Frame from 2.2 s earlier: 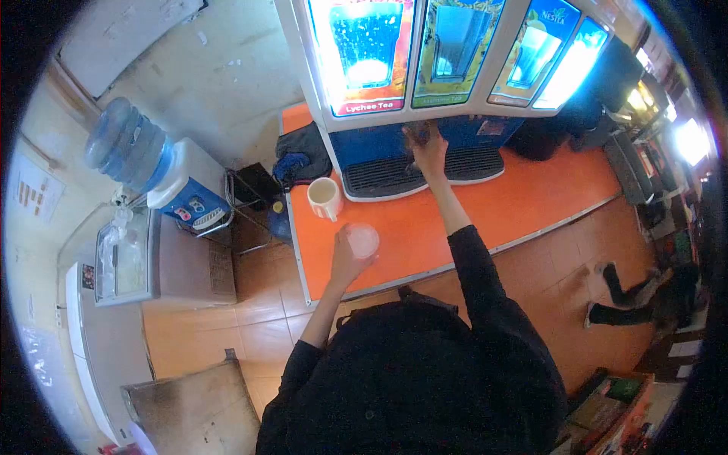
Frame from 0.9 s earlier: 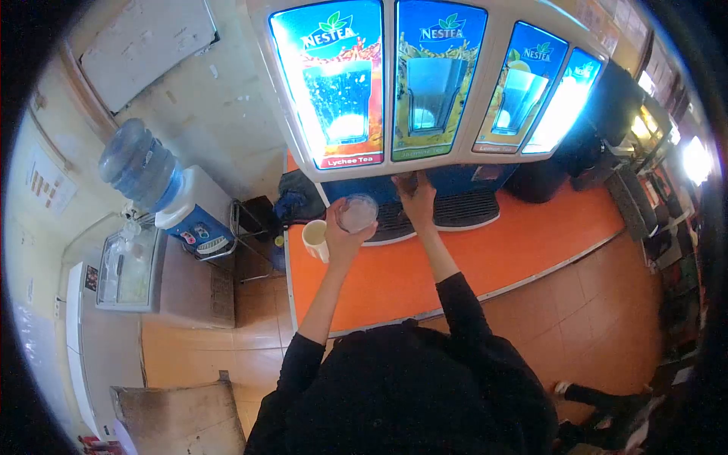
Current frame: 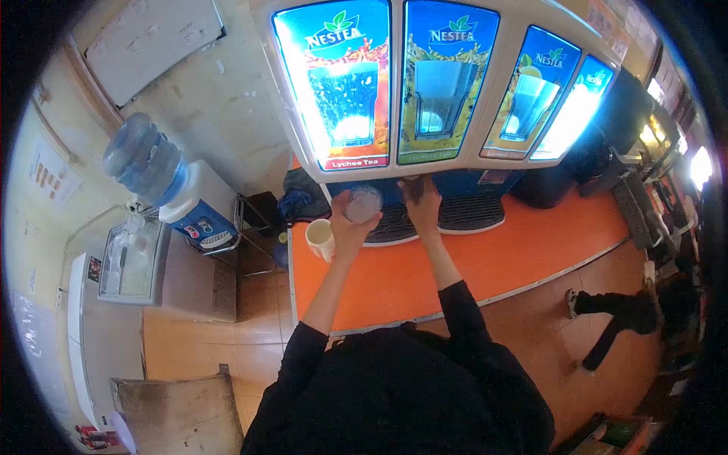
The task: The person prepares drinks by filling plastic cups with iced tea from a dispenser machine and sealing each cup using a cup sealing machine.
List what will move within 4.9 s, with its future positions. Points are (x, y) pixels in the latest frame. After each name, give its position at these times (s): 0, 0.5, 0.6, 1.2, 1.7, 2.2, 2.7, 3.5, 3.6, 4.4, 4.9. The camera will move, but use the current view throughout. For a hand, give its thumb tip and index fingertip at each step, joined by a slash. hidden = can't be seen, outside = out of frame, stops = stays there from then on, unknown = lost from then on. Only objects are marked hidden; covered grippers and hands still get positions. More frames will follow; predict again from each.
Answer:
clear plastic cup: (363, 205) (376, 219) (379, 222) (378, 229) (373, 229) (382, 235) (561, 341) hidden hidden hidden hidden
clear measuring glass: (414, 189) (407, 202) (410, 203) (412, 201) (409, 203) (404, 204) hidden hidden hidden hidden hidden
left hand: (379, 215)/(346, 193) (391, 231)/(363, 203) (395, 234)/(366, 205) (395, 240)/(367, 212) (391, 242)/(360, 214) (397, 260)/(378, 216) (553, 358)/(569, 328) unknown
right hand: (401, 183)/(415, 171) (410, 211)/(412, 189) (413, 213)/(410, 192) (416, 217)/(397, 201) (404, 213)/(412, 195) (410, 218)/(430, 197) (548, 430)/(551, 429) unknown

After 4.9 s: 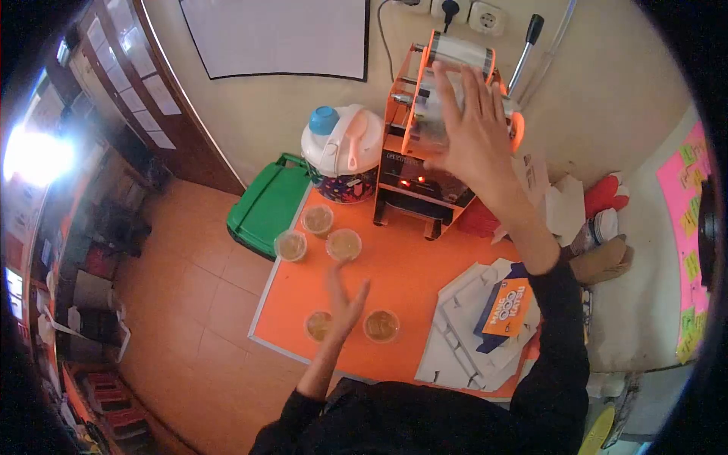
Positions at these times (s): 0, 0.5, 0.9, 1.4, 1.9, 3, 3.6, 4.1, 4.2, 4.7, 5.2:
metal sliding tray of the cup sealer: hidden (412, 221) (408, 242) (407, 245) (399, 245) (407, 245) (406, 244) (407, 245) (407, 245) (406, 228) (410, 217)
left hand: (371, 283)/(342, 257) (397, 216)/(399, 215) (388, 268)/(385, 258) (383, 274)/(383, 267) (354, 235)/(388, 225) (362, 233)/(391, 225) (385, 273)/(399, 271) (402, 277)/(399, 271) (400, 276)/(397, 269) (405, 253)/(403, 247) (415, 213)/(412, 209)
right hand: (433, 142)/(442, 68) (444, 128)/(434, 92) (456, 113)/(437, 96) (452, 90)/(442, 25) (392, 243)/(411, 205) (436, 233)/(455, 210) (420, 139)/(430, 72) (467, 97)/(452, 74) (465, 93)/(446, 68) (455, 102)/(449, 92) (446, 118)/(434, 108)

